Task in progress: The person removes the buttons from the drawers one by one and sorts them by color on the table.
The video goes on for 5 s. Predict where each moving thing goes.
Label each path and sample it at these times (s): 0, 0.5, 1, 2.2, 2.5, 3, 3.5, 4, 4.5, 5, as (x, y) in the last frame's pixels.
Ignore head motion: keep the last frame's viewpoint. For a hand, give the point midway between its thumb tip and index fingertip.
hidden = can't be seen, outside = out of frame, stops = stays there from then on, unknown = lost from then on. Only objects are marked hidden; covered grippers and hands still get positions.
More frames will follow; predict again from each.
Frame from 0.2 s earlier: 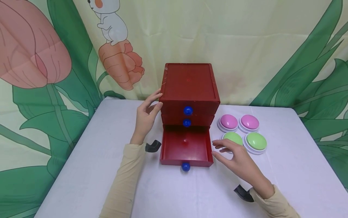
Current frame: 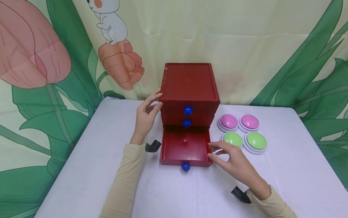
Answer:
right hand: (210, 152) (202, 158) (197, 165) (189, 173) (187, 173) (187, 173) (188, 169) (188, 165) stops

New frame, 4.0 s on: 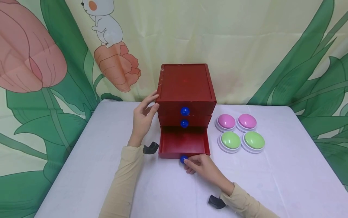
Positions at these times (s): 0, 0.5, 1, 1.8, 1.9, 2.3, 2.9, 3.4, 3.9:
red drawer with blue knob: (184, 144) (184, 143) (184, 143) (184, 139) (184, 139) (184, 138) (184, 136) (184, 135) (184, 133)
right hand: (186, 166) (186, 164) (185, 163) (185, 155) (185, 155) (185, 153) (185, 150) (185, 146) (185, 143)

